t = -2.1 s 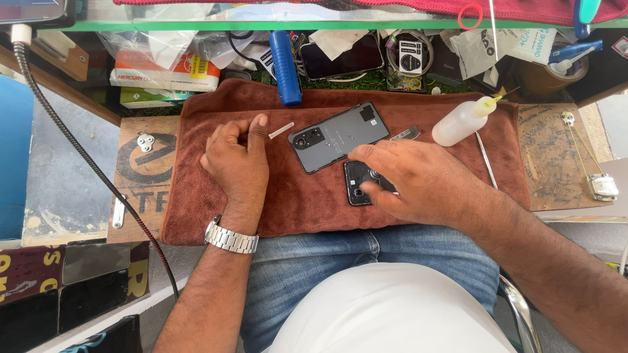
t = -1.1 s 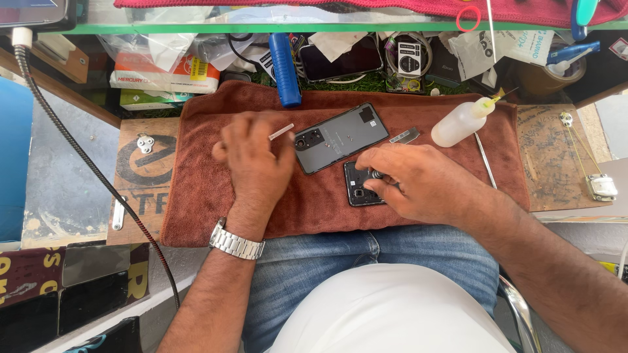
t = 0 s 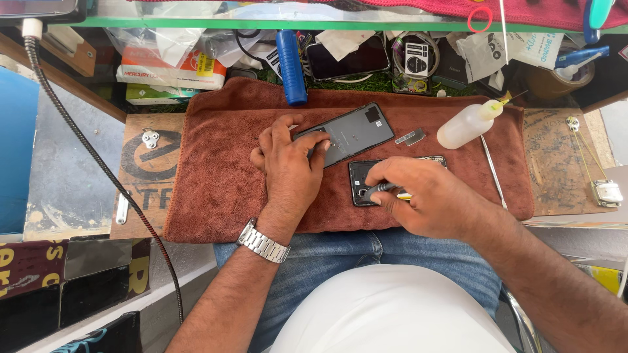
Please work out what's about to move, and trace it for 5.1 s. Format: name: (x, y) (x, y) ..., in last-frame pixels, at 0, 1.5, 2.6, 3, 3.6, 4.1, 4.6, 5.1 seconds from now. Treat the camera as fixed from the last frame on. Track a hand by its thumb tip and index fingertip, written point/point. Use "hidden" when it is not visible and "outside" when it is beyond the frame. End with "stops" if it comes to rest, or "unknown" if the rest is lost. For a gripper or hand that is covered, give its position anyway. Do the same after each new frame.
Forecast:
grey precision screwdriver: (379, 189) hidden (376, 182) (402, 163) (399, 183) (397, 186) hidden hidden
left hand: (327, 148)/(326, 141) (350, 187)/(358, 163) (358, 187)/(362, 161) (364, 184)/(358, 177) (338, 154)/(337, 148) (335, 154)/(335, 146) (321, 151)/(328, 133) (354, 171)/(351, 158)
right hand: (376, 200)/(372, 183) (377, 197)/(356, 189) (373, 192)/(368, 174) (394, 173)/(393, 157) (393, 190)/(393, 177) (392, 194)/(388, 184) (378, 207)/(371, 186) (378, 209)/(357, 173)

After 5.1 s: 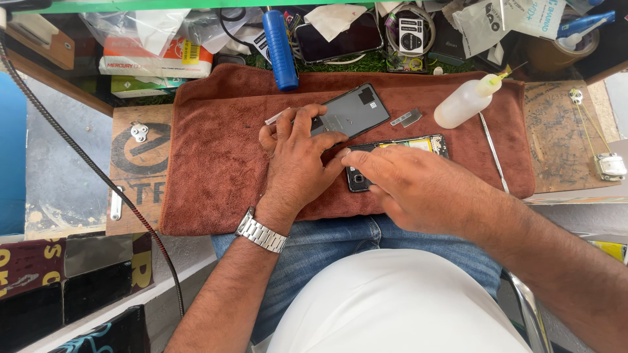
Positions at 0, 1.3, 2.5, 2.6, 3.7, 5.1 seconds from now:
left hand: (347, 157)/(343, 144) (339, 157)/(343, 140) (371, 190)/(365, 184) (372, 188)/(365, 183) (342, 137)/(338, 123) (370, 202)/(362, 146)
right hand: (371, 194)/(348, 158) (380, 185)/(366, 172) (401, 182)/(394, 165) (399, 181)/(395, 162) (388, 188)/(371, 152) (403, 186)/(380, 162)

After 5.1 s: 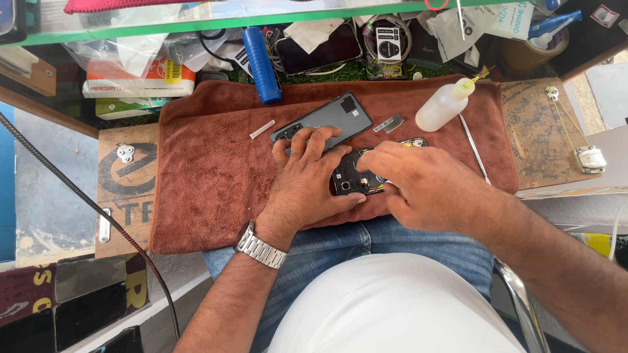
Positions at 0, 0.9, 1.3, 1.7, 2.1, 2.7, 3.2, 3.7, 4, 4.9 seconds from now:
opened black smartphone with exposed battery: (380, 168) (381, 169) (380, 169) (381, 170) (380, 170) (381, 170) (381, 170) (377, 168) (383, 168) (375, 182)
grey precision screwdriver: hidden (410, 170) (401, 174) (401, 174) (401, 173) (401, 173) (404, 171) (407, 166) (472, 143) (437, 157)
left hand: (359, 208)/(348, 153) (356, 203)/(363, 169) (357, 203)/(361, 170) (358, 204)/(361, 173) (360, 207)/(362, 176) (360, 205)/(362, 177) (360, 205)/(362, 176) (362, 191)/(356, 183) (328, 146)/(323, 141) (370, 195)/(344, 172)
right hand: (388, 191)/(364, 168) (399, 182)/(399, 165) (393, 184)/(391, 168) (394, 183)/(393, 168) (392, 184)/(391, 169) (392, 182)/(391, 169) (396, 182)/(396, 167) (400, 175)/(401, 161) (464, 145)/(472, 132) (425, 167)/(436, 130)

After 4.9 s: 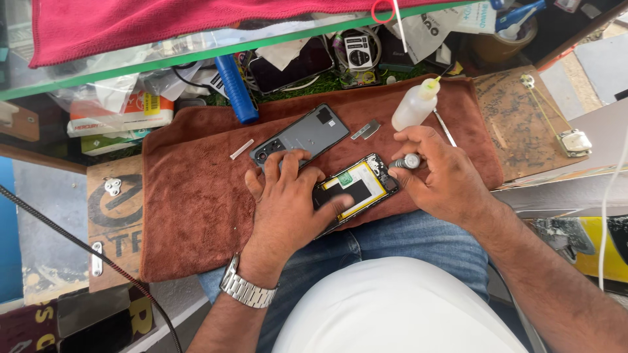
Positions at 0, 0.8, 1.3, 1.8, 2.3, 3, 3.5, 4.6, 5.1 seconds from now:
opened black smartphone with exposed battery: (349, 192) (341, 197) stops
grey precision screwdriver: (404, 163) (394, 147) (400, 146) (395, 150) (377, 135) (368, 144) (369, 147) (368, 143) (373, 141)
left hand: (347, 206)/(319, 186) (320, 179)/(320, 176) (289, 162)/(285, 154) (281, 158)/(271, 167) (276, 160)/(264, 162) (243, 151)/(235, 150) (303, 182)/(299, 179) (296, 172)/(292, 163) (307, 186)/(300, 180)
right hand: (395, 174)/(400, 137) (385, 153)/(408, 120) (388, 152)/(421, 120) (384, 155)/(412, 123) (365, 149)/(375, 116) (365, 147)/(372, 132) (363, 152)/(369, 137) (366, 148)/(367, 132) (365, 148)/(369, 131)

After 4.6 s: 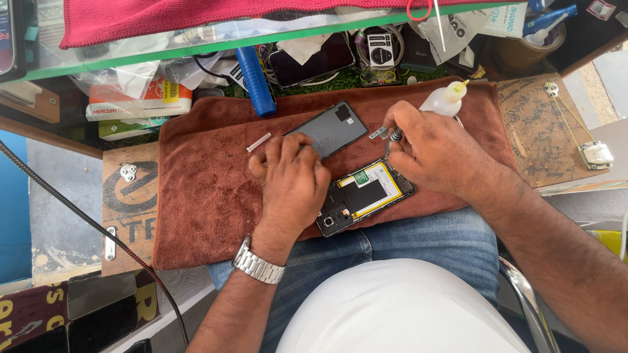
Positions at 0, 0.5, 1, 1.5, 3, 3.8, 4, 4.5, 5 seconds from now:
opened black smartphone with exposed battery: (360, 196) (360, 196) (360, 197) (357, 195) (277, 285) (331, 216) (351, 199) (360, 195) (360, 195)
grey precision screwdriver: (394, 138) (400, 137) (399, 139) (409, 112) (312, 218) (379, 152) (398, 143) (410, 129) (403, 134)
left hand: (317, 164)/(313, 155) (328, 179)/(321, 173) (337, 188)/(334, 181) (332, 177)/(328, 177) (267, 338)/(259, 285) (293, 269)/(306, 216) (315, 250)/(323, 195) (320, 245)/(337, 188) (378, 238)/(375, 177)
right hand: (392, 143)/(394, 127) (391, 143)/(396, 126) (386, 155)/(392, 108) (389, 125)/(394, 102) (301, 231)/(305, 209) (368, 165)/(389, 129) (384, 156)/(408, 123) (396, 135)/(409, 125) (391, 144)/(399, 125)

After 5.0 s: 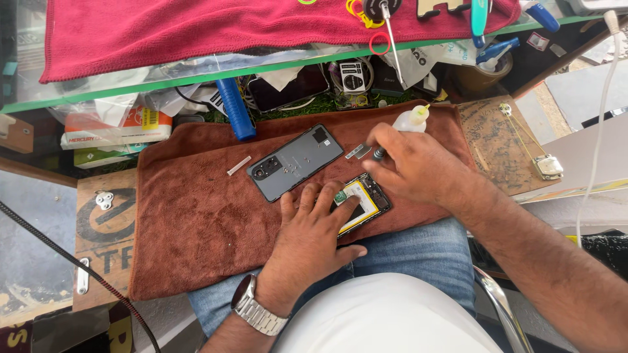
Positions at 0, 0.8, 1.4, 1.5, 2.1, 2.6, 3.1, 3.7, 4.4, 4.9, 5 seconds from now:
grey precision screwdriver: (379, 155) (382, 151) (387, 152) (390, 146) (376, 136) (401, 173) (382, 167) (380, 175) (383, 170) (386, 167) hidden
left hand: (361, 254)/(356, 195) (349, 234)/(336, 206) (341, 228)/(330, 187) (341, 224)/(333, 193) (333, 200)/(311, 164) (328, 194)/(305, 160) stops
right hand: (368, 164)/(374, 147) (372, 160)/(377, 138) (374, 171)/(386, 125) (374, 163)/(396, 115) (359, 151)/(389, 107) (388, 186)/(417, 150) (375, 183)/(375, 149) (380, 165)/(383, 164) (366, 172)/(370, 163) (374, 172)/(380, 162) (373, 174)/(365, 164)

